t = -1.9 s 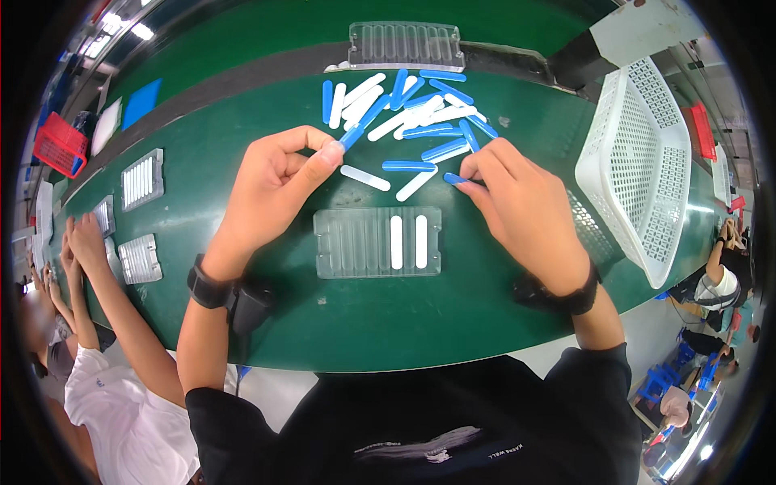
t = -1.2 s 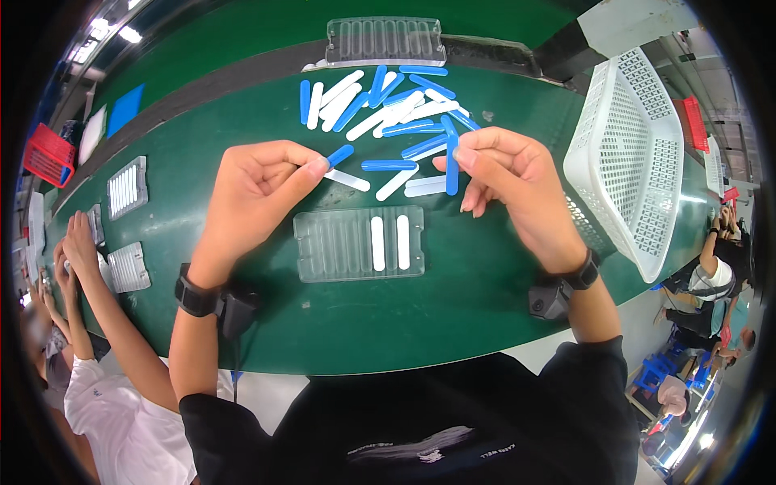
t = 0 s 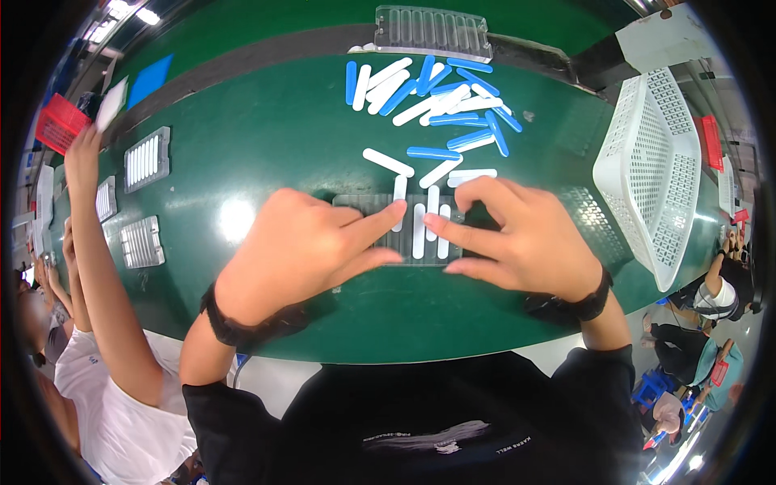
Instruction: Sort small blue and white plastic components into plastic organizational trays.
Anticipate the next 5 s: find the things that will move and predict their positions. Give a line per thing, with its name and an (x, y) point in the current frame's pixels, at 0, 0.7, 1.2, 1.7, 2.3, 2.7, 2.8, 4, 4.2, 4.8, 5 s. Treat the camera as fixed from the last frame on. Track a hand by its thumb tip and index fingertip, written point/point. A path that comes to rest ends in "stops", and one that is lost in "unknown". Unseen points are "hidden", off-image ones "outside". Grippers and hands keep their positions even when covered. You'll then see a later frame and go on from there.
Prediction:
blue and white plastic strip: (399, 201) (393, 232) stops
blue and white plastic strip: (433, 212) (430, 233) stops
blue and white plastic strip: (388, 162) (390, 167) (395, 175) (399, 186) (378, 183) (360, 211) (365, 216) (367, 227) (365, 234) stops
blue and white plastic strip: (433, 153) (433, 159) (439, 162) (443, 168) (443, 186) (407, 214) (408, 217) (406, 232) stops
blue and white plastic strip: (440, 171) (440, 171) (440, 171) (440, 171) (440, 171) (440, 171) (440, 171) (445, 185) (452, 160) (454, 162) (455, 155)
blue and white plastic strip: (361, 87) (361, 87) (361, 87) (361, 87) (361, 87) (361, 87) (361, 87) (361, 87) (361, 87) (365, 132) (402, 151)
left hand: (387, 260)/(390, 211) (366, 166)/(361, 159) (338, 187)/(351, 180) (342, 194)/(366, 186) (341, 186)/(328, 189) (347, 228)/(323, 239) (356, 237)/(326, 246) (365, 273)/(359, 234) (369, 130)/(357, 122) (343, 141)/(332, 138) (350, 156)/(352, 148)
right hand: (464, 260)/(441, 226) (452, 160)/(461, 149) (454, 174)/(461, 163) (458, 169)/(440, 170) (444, 193)/(440, 182) (436, 227)/(424, 219) (439, 244)/(420, 226) (464, 188)/(468, 179) (466, 165)/(469, 161) (461, 169)/(460, 144) (461, 167)/(457, 151)

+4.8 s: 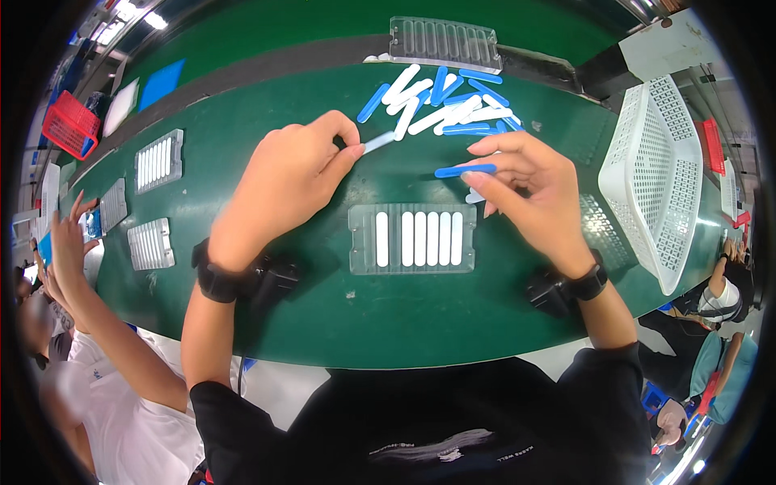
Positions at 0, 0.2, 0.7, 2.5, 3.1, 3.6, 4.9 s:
clear slotted plastic tray: (412, 239) (412, 239) (412, 239) (362, 197) (226, 126) (209, 143) (209, 143)
clear slotted plastic tray: (150, 245) (150, 245) (150, 245) (150, 245) (205, 237) (430, 267) (430, 267)
clear slotted plastic tray: (113, 205) (113, 205) (113, 205) (113, 205) (113, 205) (154, 272) (342, 243)
blue and white plastic strip: (407, 239) (407, 239) (407, 239) (359, 199) hidden hidden hidden
blue and white plastic strip: (445, 239) (445, 239) (445, 239) (392, 203) hidden hidden hidden
blue and white plastic strip: (382, 239) (382, 239) (382, 239) (319, 206) hidden hidden hidden
blue and white plastic strip: (421, 239) (421, 239) (421, 239) (370, 200) hidden hidden hidden
blue and white plastic strip: (466, 171) (466, 164) (473, 173) (346, 198) hidden hidden hidden
blue and white plastic strip: (378, 142) (416, 160) (420, 182) (319, 200) hidden hidden hidden
blue and white plastic strip: (372, 103) (372, 103) (372, 103) (372, 103) (372, 103) (372, 103) (375, 169)
left hand: (356, 150)/(345, 146) (364, 164)/(366, 157) (366, 193)/(391, 178) (338, 248)/(314, 187) (257, 277)/(236, 248) (209, 274)/(173, 257) (341, 177)/(336, 171)
right hand: (471, 178)/(470, 153) (472, 176)/(468, 160) (477, 180)/(470, 170) (386, 225)/(353, 156) (240, 147)/(229, 88) (267, 278)/(217, 226) (505, 123)/(512, 121)

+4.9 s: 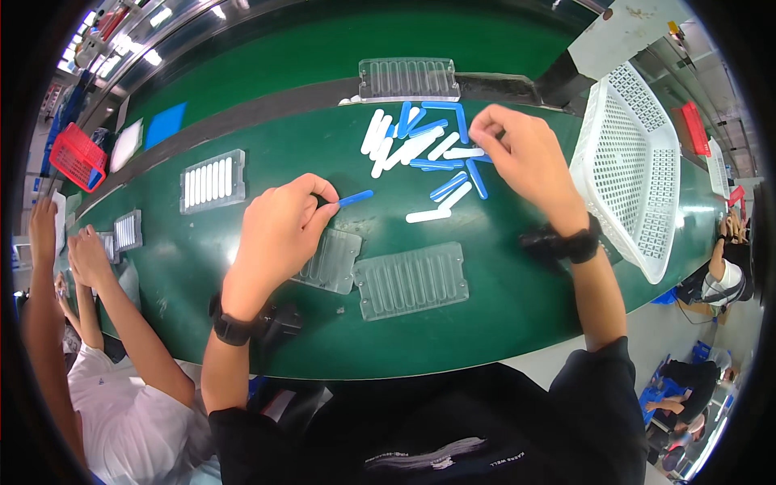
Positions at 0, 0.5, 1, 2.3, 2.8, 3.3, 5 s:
blue and white plastic strip: (354, 199) (346, 171) (346, 191) (416, 282) stops
blue and white plastic strip: (462, 125) (464, 137) (450, 153) (437, 279) stops
blue and white plastic strip: hidden hidden hidden (381, 157) (380, 159) (400, 187) (396, 266)
blue and white plastic strip: (428, 216) (428, 216) (428, 216) (428, 216) (447, 207) (477, 186) (449, 279)
left hand: (329, 208)/(324, 203) (333, 190)/(326, 201) (335, 210)/(324, 221) (408, 309)/(408, 286) (375, 179)/(369, 166) (382, 196)/(387, 198) (397, 320)/(401, 283)
right hand: (472, 145)/(479, 142) (481, 138)/(486, 134) (456, 161)/(448, 158) (452, 284)/(447, 266) (463, 216)/(461, 209) (481, 193)/(470, 187) (474, 311)/(461, 285)

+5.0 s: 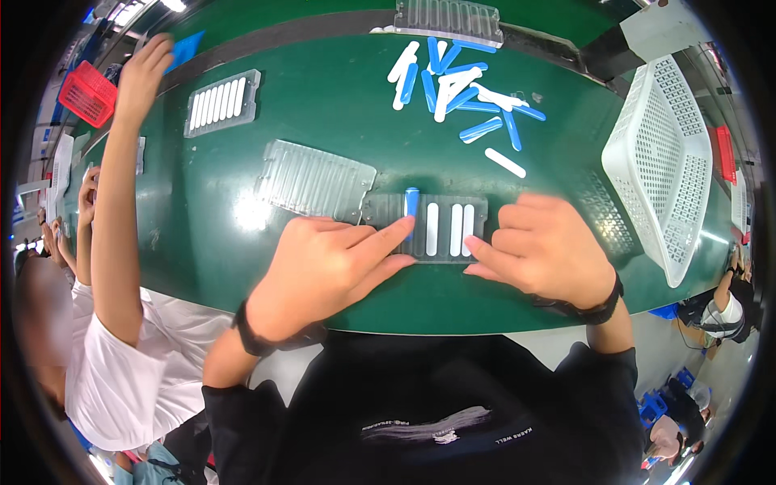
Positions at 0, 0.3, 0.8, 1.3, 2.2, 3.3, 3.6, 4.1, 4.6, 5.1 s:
blue and white plastic strip: (411, 207) (405, 214) (411, 234) (399, 214) (401, 228) stops
blue and white plastic strip: (480, 127) (480, 127) (480, 127) (480, 127) (486, 129) (408, 137) (400, 136) (407, 138) (415, 141) (394, 230)
blue and white plastic strip: (506, 162) (506, 162) (506, 162) (506, 162) (504, 163) (486, 163) (477, 177) (476, 189) (474, 184) (448, 225)
left hand: (403, 269)/(414, 228) (413, 255)/(404, 234) (407, 267)/(405, 236) (409, 229)/(377, 248) (467, 163)/(445, 149) (386, 156)/(370, 170) (393, 161)/(371, 180) (392, 161)/(373, 179) (397, 161)/(380, 175) (388, 249)/(361, 250)
right hand: (487, 272)/(478, 240) (487, 271)/(484, 246) (485, 271)/(487, 251) (484, 273)/(491, 253) (519, 173)/(524, 162) (497, 186)/(495, 168) (494, 185)/(492, 160) (493, 201)/(495, 177) (491, 198)/(494, 176) (461, 210)/(463, 202)

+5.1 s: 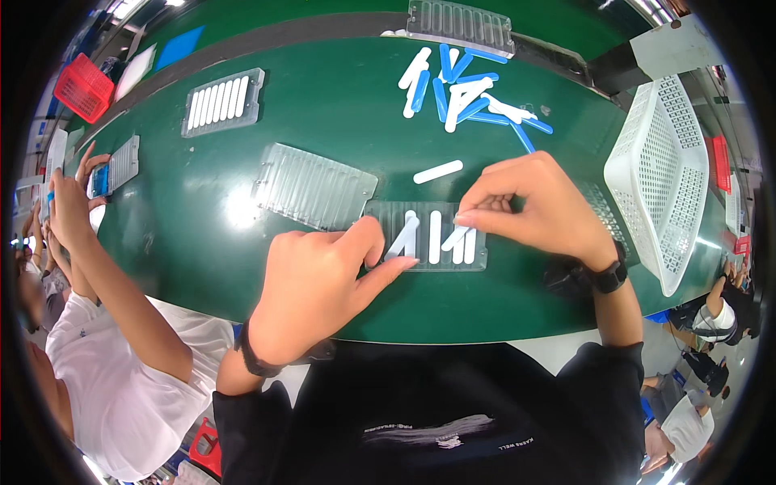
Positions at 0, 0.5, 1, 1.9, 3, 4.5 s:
blue and white plastic strip: (401, 239) (400, 218) (400, 224) (396, 236) stops
blue and white plastic strip: (456, 235) (448, 217) (447, 236) stops
blue and white plastic strip: (438, 172) (438, 172) (438, 172) (451, 153) (472, 129) (428, 213)
blue and white plastic strip: (411, 96) (411, 96) (411, 96) (389, 99) (430, 59) (376, 216)
left hand: (394, 257)/(367, 258) (383, 285)/(404, 226) (392, 279)/(394, 230) (403, 108)/(376, 105) (427, 76)/(419, 75) (387, 232)/(351, 251)
right hand: (468, 219)/(470, 211) (473, 280)/(456, 238) (464, 293)/(455, 255) (461, 157)/(469, 155) (478, 133)/(471, 134) (449, 216)/(443, 212)

